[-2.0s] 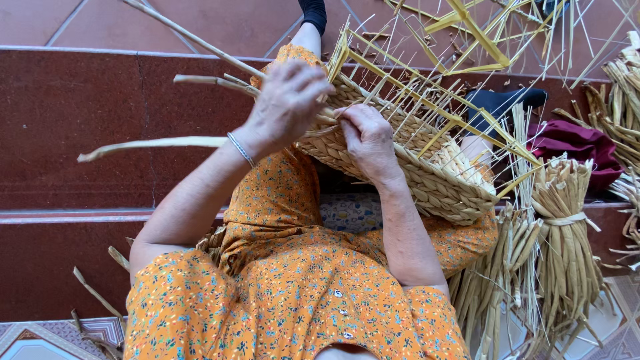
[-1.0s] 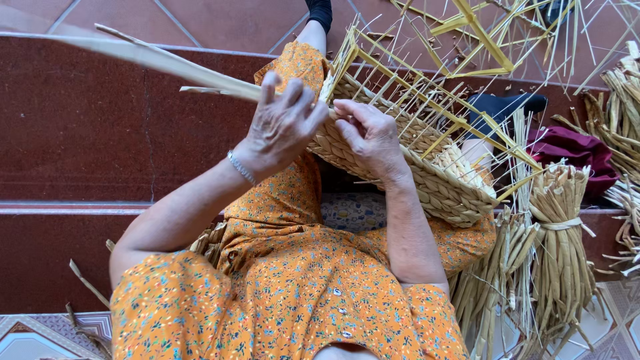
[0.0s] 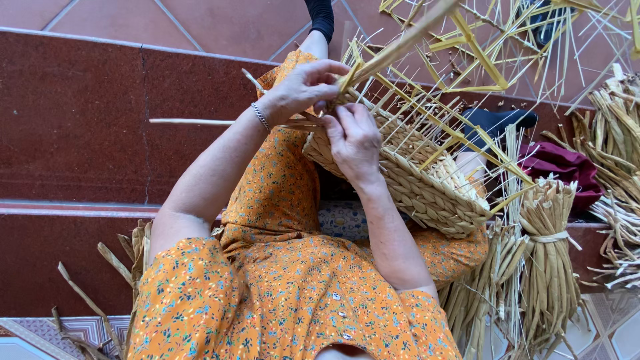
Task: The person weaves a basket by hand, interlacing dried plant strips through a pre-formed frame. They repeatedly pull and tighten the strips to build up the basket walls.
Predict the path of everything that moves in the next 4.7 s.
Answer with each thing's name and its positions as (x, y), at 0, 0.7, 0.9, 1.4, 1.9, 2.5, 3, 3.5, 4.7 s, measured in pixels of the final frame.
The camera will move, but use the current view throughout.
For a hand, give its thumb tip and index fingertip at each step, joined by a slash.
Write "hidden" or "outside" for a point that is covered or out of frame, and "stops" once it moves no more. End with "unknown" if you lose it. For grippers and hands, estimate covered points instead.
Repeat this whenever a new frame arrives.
wide pale dried plant strip: (400, 46) (380, 69) (268, 53) (252, 70) (245, 70) (245, 68) (256, 73) (262, 65) (281, 71)
left hand: (338, 92)/(348, 77) (297, 97)/(291, 80) (237, 52)/(264, 70) (305, 130)/(299, 118) (309, 128)/(310, 118) (336, 115)/(331, 101) (312, 131)/(306, 127) (338, 88)/(344, 61) (269, 89)/(264, 83)
right hand: (323, 117)/(334, 106) (352, 127)/(350, 120) (333, 127)/(332, 114) (341, 111)/(345, 106) (341, 109)/(344, 104) (341, 113)/(337, 108) (344, 106)/(345, 102) (332, 112)/(334, 104) (339, 113)/(353, 96)

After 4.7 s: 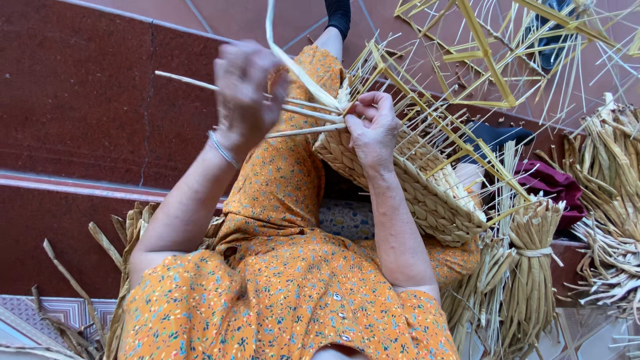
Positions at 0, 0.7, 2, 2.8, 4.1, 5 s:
wide pale dried plant strip: (295, 66) (257, 43) (286, 63) (290, 51) (419, 43) (329, 45)
left hand: (284, 82)/(280, 76) (333, 106)/(331, 95) (322, 103)/(319, 103) (311, 110)/(308, 106) (339, 125)/(339, 100) (351, 94)/(346, 78)
right hand: (348, 115)/(364, 100) (338, 108)/(356, 99) (350, 102)/(357, 96) (341, 106)/(351, 101) (357, 95)/(359, 88) (372, 107)/(369, 97)

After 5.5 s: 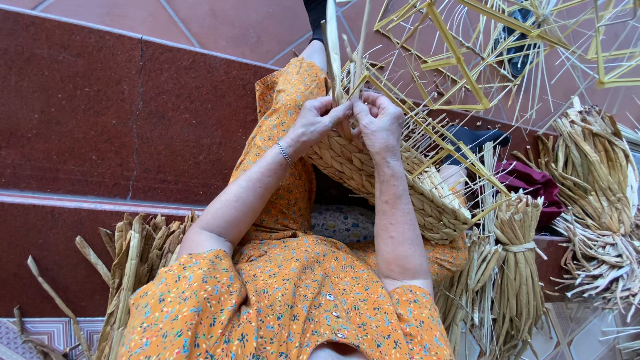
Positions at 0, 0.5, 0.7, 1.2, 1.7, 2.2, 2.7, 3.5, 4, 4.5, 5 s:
partly woven basket on a frame: (402, 162) (404, 162) (402, 162) (395, 164) (395, 163) (397, 160) (401, 156) (413, 159) stops
wide pale dried plant strip: (333, 50) (346, 59) (344, 53) (319, 58) (276, 51) (251, 44) (396, 60) (441, 146) (432, 170) (428, 171) (425, 193)
left hand: (347, 106)/(353, 110) (346, 108)/(351, 113) (344, 98)/(349, 107) (332, 98)/(332, 101) (297, 66)/(304, 88) (299, 72)/(310, 88) (348, 111)/(347, 101) (346, 132)/(356, 120) (340, 128)/(341, 123) (336, 135)/(336, 129) (360, 105)/(371, 85)
right hand: (355, 101)/(359, 97) (350, 101)/(352, 91) (353, 104)/(365, 87) (383, 124)/(374, 125) (396, 113)/(380, 126) (377, 145)/(372, 144) (328, 166)/(327, 158) (381, 129)/(390, 114) (353, 127)/(363, 135) (357, 121)/(365, 124) (368, 136)/(374, 138)

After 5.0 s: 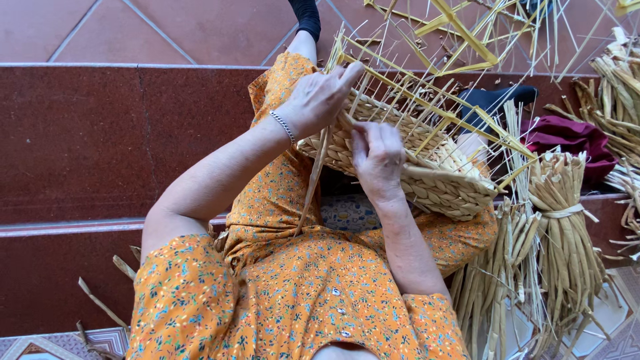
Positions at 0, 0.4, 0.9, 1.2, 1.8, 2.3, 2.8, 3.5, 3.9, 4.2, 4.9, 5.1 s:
wide pale dried plant strip: (425, 174) (401, 155) (360, 132) (372, 155) (355, 155) (367, 140) (383, 131) (431, 169) (431, 174) (427, 168) hidden hidden
left hand: (346, 95)/(352, 72) (341, 99)/(343, 96) (347, 135)/(341, 121) (353, 118)/(353, 102) (348, 102)/(347, 95) (362, 113)/(358, 114) (368, 140)/(353, 130) (364, 111)/(361, 102) (364, 108)/(363, 98) (366, 121)/(368, 120) (375, 152)/(365, 135) (374, 145)/(374, 122)
right hand: (351, 125)/(358, 126) (319, 143)/(330, 140) (365, 117)/(370, 111) (374, 118)/(377, 115) (360, 141)/(373, 148) (380, 157)/(384, 157) (398, 122)/(400, 126) (368, 140)/(379, 150) (365, 146)/(373, 152) (360, 148)/(362, 147) (386, 133)/(389, 128) (379, 132)/(381, 123)

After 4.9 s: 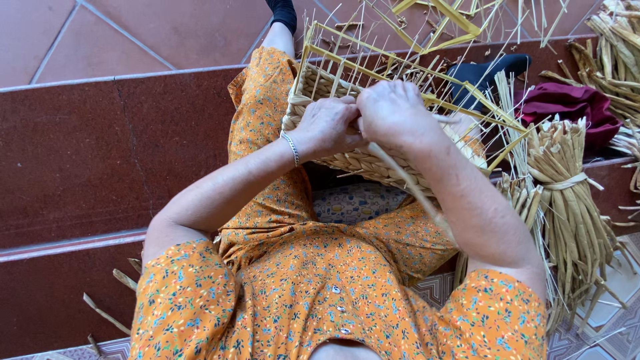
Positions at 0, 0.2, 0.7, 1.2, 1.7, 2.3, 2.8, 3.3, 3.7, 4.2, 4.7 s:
partly woven basket on a frame: (390, 120) (391, 121) (392, 126) (404, 117) (401, 118) (416, 136) (412, 131) (409, 131) (415, 118) (402, 113) (402, 113)
thick dried plant stalk: hidden hidden hidden hidden hidden (547, 230) (535, 215) (487, 160) (404, 155) (384, 168) (370, 164)
left hand: (366, 142)/(353, 126) (364, 135)/(361, 111) (354, 130)/(362, 103) (361, 125)/(356, 116) (364, 111)/(362, 102) (355, 120)/(355, 113) (346, 116)/(347, 109) (340, 115)/(350, 103) (363, 150)/(378, 128) (338, 142)/(348, 124) (334, 148)/(336, 154)
right hand: (373, 121)/(376, 114) (365, 120)/(368, 111) (365, 121)/(369, 122) (363, 115)/(380, 112) (389, 141)/(405, 146) (516, 225)/(518, 224) (537, 220)/(542, 219) (477, 160)/(496, 153) (384, 156)/(398, 123) (386, 174)/(385, 165) (376, 171)/(378, 163)

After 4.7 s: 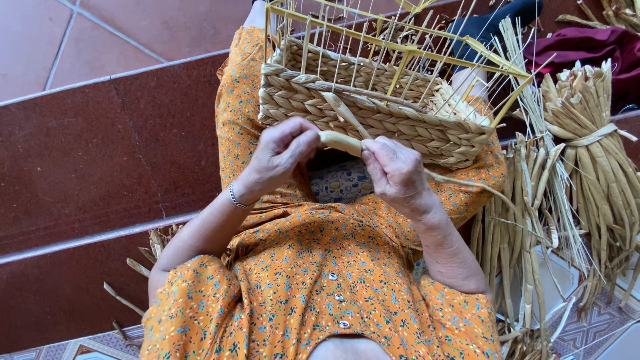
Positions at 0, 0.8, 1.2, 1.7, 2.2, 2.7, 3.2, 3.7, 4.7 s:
thick dried plant stalk: (355, 147) (361, 167) (355, 165) (357, 177) (358, 179) (352, 176) (346, 153) (368, 156) (347, 157)
left hand: (316, 135)/(320, 141) (328, 172)/(329, 182) (323, 150)/(320, 129) (332, 196)/(329, 189) (358, 204)/(357, 157) (357, 191)/(351, 161) (339, 149)/(344, 141) (315, 160)/(319, 126) (316, 162)/(311, 153)
right hand: (362, 153)/(362, 145) (372, 157)/(372, 153) (362, 171)/(363, 163) (366, 171)/(368, 165) (366, 163)/(365, 153) (359, 167)/(357, 157) (348, 161)/(353, 141) (378, 166)/(379, 144) (364, 166)/(360, 149)

